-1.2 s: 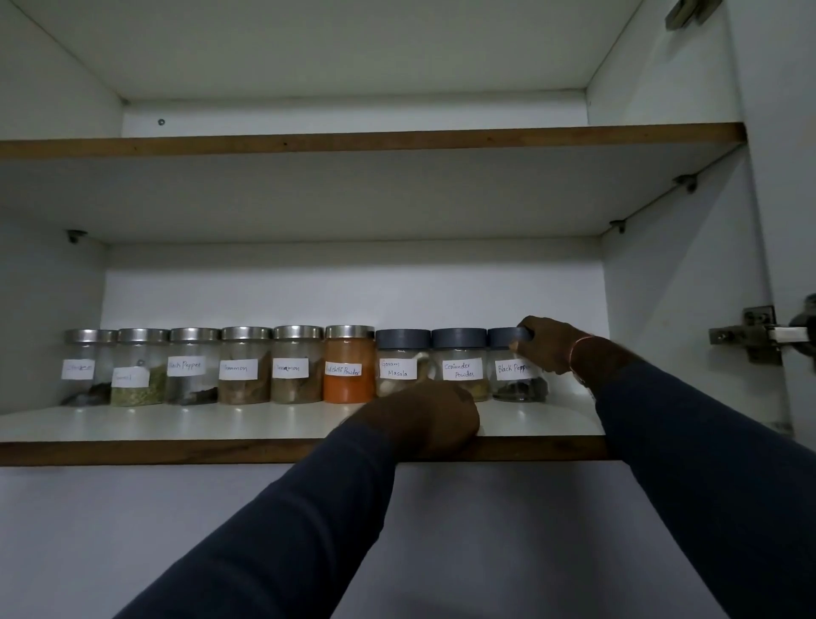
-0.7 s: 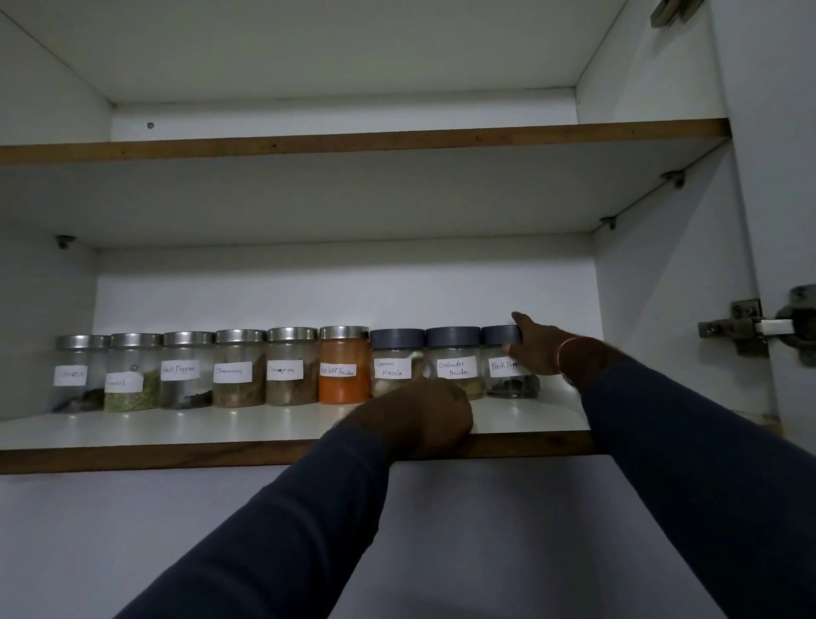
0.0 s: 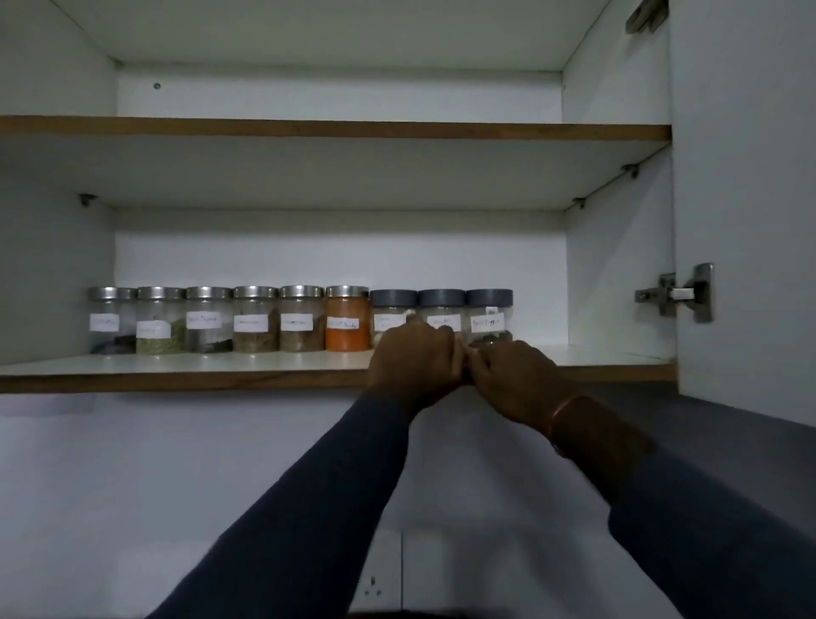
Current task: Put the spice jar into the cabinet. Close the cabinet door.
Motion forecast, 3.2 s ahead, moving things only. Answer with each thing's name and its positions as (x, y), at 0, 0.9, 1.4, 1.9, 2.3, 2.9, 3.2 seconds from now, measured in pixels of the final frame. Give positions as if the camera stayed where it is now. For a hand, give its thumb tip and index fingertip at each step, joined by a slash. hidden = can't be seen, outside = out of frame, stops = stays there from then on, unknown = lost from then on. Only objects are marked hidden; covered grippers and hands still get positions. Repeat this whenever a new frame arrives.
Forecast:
wooden cabinet door: hidden hidden hidden hidden outside (41, 106) (86, 146)

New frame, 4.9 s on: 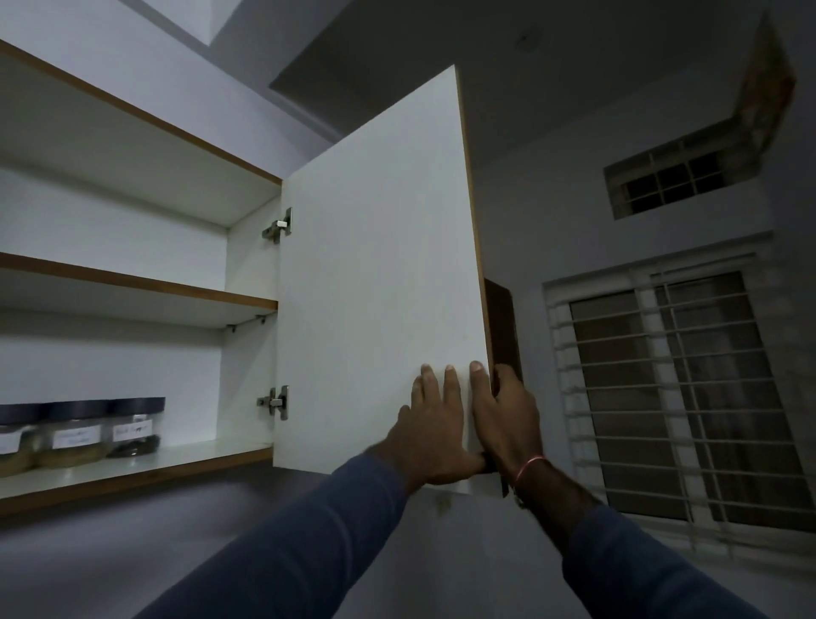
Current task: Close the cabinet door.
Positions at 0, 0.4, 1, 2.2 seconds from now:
wooden cabinet door: (383, 287) (320, 266) (157, 302) (172, 303)
left hand: (500, 456)/(455, 363) (385, 433)/(336, 328) outside outside
right hand: (475, 362)/(471, 378) (336, 341)/(350, 360) outside outside

